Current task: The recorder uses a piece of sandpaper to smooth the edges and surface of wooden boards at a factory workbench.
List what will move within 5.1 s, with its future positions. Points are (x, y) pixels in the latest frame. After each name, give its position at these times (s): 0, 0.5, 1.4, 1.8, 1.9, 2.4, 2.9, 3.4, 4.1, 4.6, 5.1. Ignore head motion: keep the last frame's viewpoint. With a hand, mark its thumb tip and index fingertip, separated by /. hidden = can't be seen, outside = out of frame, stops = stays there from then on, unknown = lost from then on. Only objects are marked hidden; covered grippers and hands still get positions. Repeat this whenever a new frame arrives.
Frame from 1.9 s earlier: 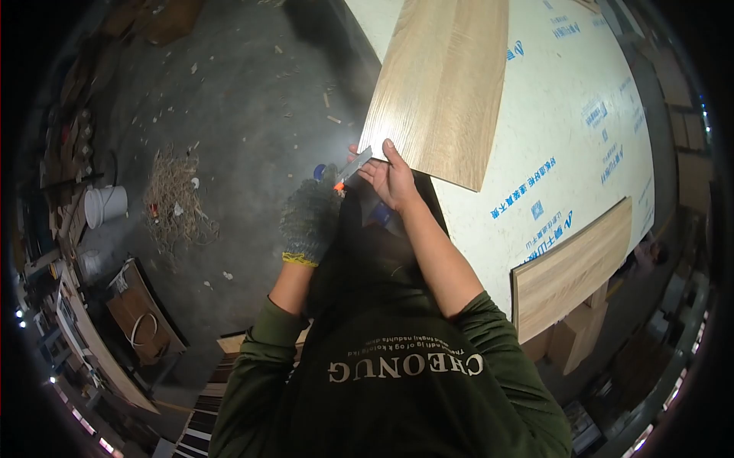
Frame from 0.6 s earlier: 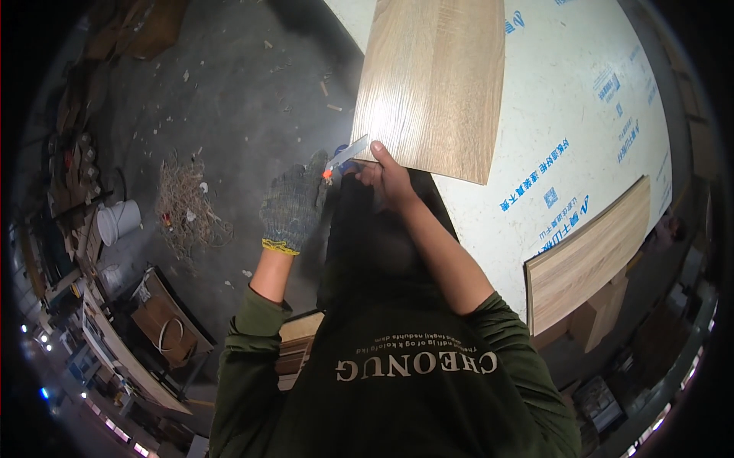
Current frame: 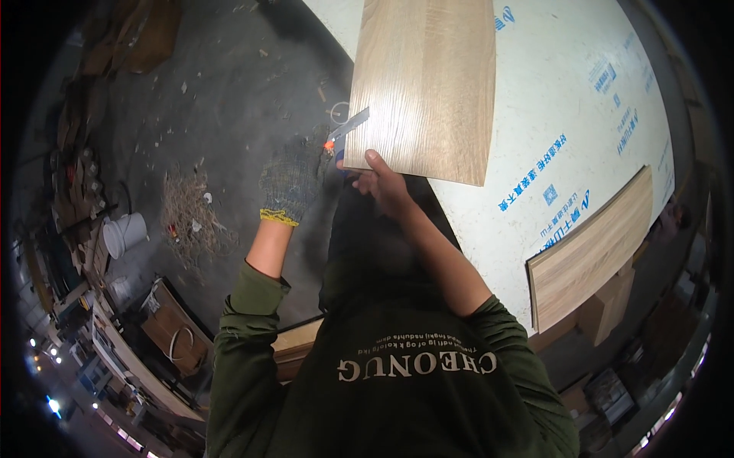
orange utility knife: (331, 143) (336, 87) (331, 130) (327, 113) (321, 103) (307, 60) (299, 42) (327, 76) (294, 114) (283, 98) (271, 70)
wooden board with rounded corner: (424, 69) (425, 68) (408, 91) (409, 94) (409, 93) (408, 95) (419, 106) (444, 105) (412, 111) (409, 111) (406, 102)
left hand: (324, 153)/(321, 127) (332, 95)/(324, 78) (331, 140)/(321, 118) (325, 122)/(315, 104) (321, 111)/(311, 95) (305, 63)/(297, 54) (301, 46)/(292, 36) (325, 82)/(314, 73) (293, 120)/(283, 105) (282, 104)/(274, 91) (269, 74)/(262, 69)
right hand: (368, 149)/(347, 153) (368, 154)/(348, 158) (404, 232)/(396, 232) (408, 229)/(395, 227) (408, 229)/(396, 226) (408, 237)/(403, 235) (439, 257)/(430, 260) (478, 74)/(503, 68) (446, 83)/(472, 72) (446, 85)/(471, 73) (450, 91)/(471, 76)

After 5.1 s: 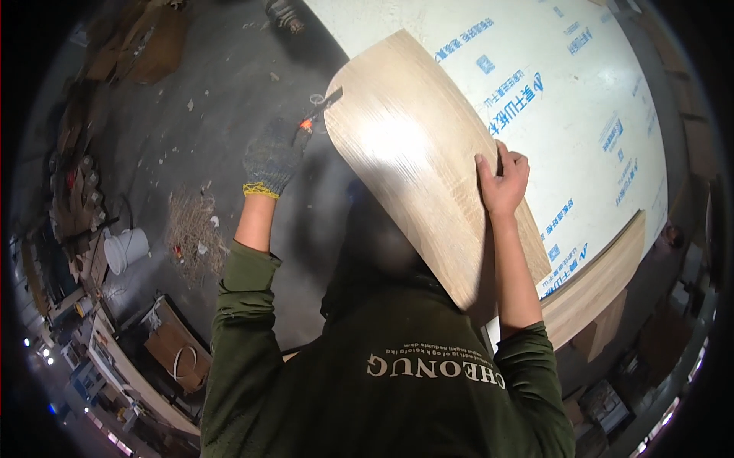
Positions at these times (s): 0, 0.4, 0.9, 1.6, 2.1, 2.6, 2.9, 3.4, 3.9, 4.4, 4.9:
orange utility knife: (307, 123) (317, 125) (297, 173) (294, 156) (300, 123) (320, 93) (327, 82) (338, 50) (298, 165) (323, 215) (370, 273)
wooden board with rounded corner: (436, 166) (441, 162) (429, 173) (428, 170) (427, 168) (428, 170) (429, 169) (431, 168) (428, 169) (444, 191) (508, 221)
left hand: (307, 128)/(297, 118) (309, 133)/(305, 122) (296, 181)/(295, 152) (291, 162)/(293, 135) (288, 129)/(301, 105) (314, 99)/(324, 83) (324, 88)/(332, 74) (336, 57)/(337, 45) (306, 174)/(305, 167) (344, 218)/(338, 208) (377, 275)/(377, 272)
right hand: (478, 160)/(498, 145) (462, 126)/(474, 105) (417, 99)/(419, 88) unknown

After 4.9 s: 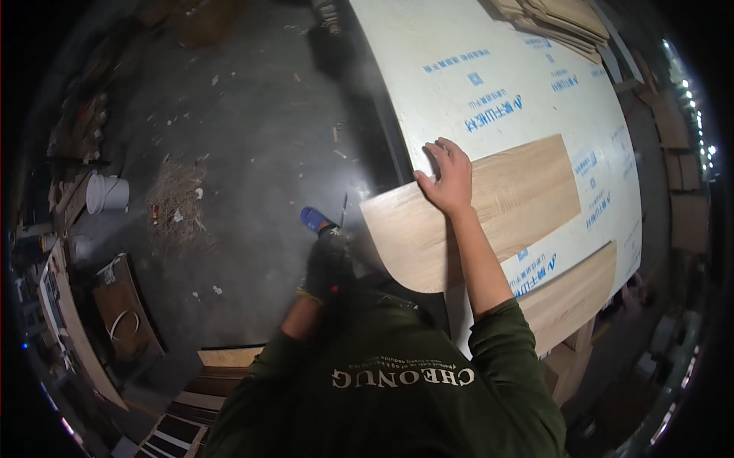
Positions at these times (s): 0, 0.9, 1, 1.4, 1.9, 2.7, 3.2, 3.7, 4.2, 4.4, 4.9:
orange utility knife: (339, 244) (344, 255) (333, 226) (332, 232) (330, 232) (326, 231) (296, 140) (301, 101) (306, 70) (289, 91) (289, 88)
wooden board with rounded corner: (479, 206) (483, 214) (483, 215) (479, 214) (479, 209) (477, 202) (466, 161) (466, 153) (440, 121) stops
left hand: (345, 246)/(346, 245) (366, 243)/(362, 243) (350, 212)/(348, 213) (357, 211)/(355, 207) (367, 175)/(369, 159) (370, 207)/(375, 187) (354, 115)/(360, 104) (363, 160)/(380, 148) (364, 59)/(378, 53) (341, 95)/(359, 86) (352, 86)/(366, 78)
right hand: (419, 173)/(430, 147) (416, 191)/(428, 172) stops

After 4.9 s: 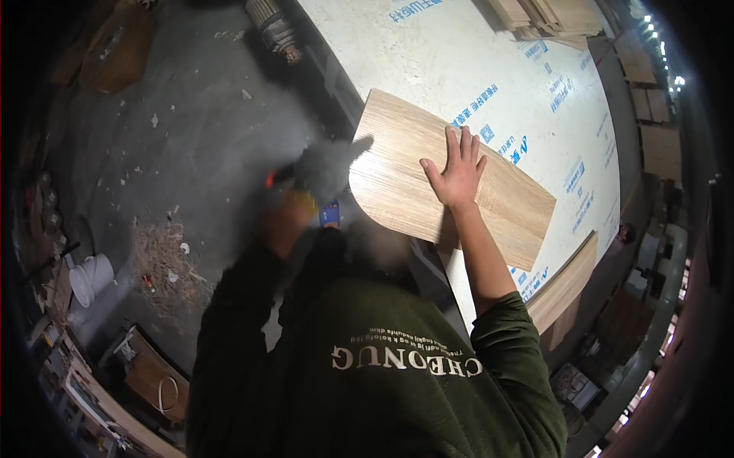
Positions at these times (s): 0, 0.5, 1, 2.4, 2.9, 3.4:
orange utility knife: (275, 177) (333, 220) (285, 198) hidden (339, 217) (318, 187)
wooden board with rounded corner: (450, 177) (451, 174) (442, 175) (443, 175) (429, 150) (431, 154)
left hand: (351, 160)/(364, 143) (350, 161)/(351, 140) (331, 179)/(340, 166) (345, 127)/(356, 108) (388, 190)/(402, 172) (372, 142)/(384, 121)

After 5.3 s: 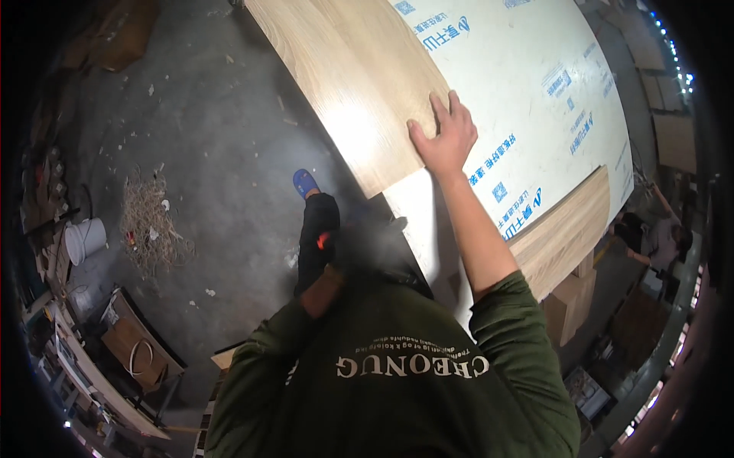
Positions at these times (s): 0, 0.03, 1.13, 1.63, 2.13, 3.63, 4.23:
orange utility knife: (325, 239) (326, 249) (291, 254) (239, 217) (212, 122) (230, 129) (237, 111)
wooden board with rounded corner: (356, 74) (355, 75) (352, 49) (346, 27) (346, 40) outside (380, 18)
left hand: (367, 219)/(371, 206) (363, 222)/(367, 210) (277, 218)/(285, 216) (237, 203)/(248, 202) (222, 93)/(226, 97) (245, 85)/(241, 95) (251, 73)/(255, 76)
right hand: (412, 124)/(433, 97) (410, 126)/(432, 99) (318, 155)/(328, 99) (278, 48)/(280, 10) (341, 159)/(379, 126) (453, 133)/(479, 172) (439, 173)/(449, 186)

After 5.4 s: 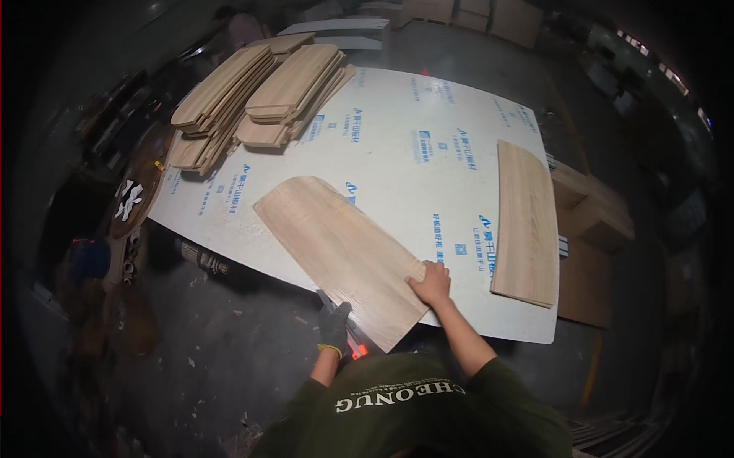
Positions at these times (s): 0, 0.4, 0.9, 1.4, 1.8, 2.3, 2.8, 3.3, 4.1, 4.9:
orange utility knife: (347, 334) (349, 315) (330, 265) (317, 228) (283, 232) (290, 241) (269, 243) (296, 366) (308, 403) (345, 361)
wooden board with rounded corner: (342, 258) (392, 242) (532, 231) (530, 221) stops
wooden board with rounded corner: (294, 79) (294, 79) (294, 79) (294, 79) (294, 79) (301, 71) (364, 116) (412, 219) (375, 254) (377, 270)
left hand: (345, 304)/(338, 300) (367, 284)/(358, 267) (500, 260)/(503, 243) (323, 203)/(326, 207) (283, 211)/(289, 215) (292, 221)/(298, 222) (264, 217)/(272, 221) (277, 341)/(286, 338) (306, 396)/(314, 392) (350, 367)/(338, 361)
right hand: (407, 280)/(427, 264) (457, 281)/(457, 289) (545, 284)/(559, 284) (461, 197)/(463, 187) (309, 106)/(312, 109) (311, 81)/(313, 85) (371, 174)/(376, 165) (379, 298)/(378, 297) (344, 334)/(318, 316) (343, 264)/(332, 237)

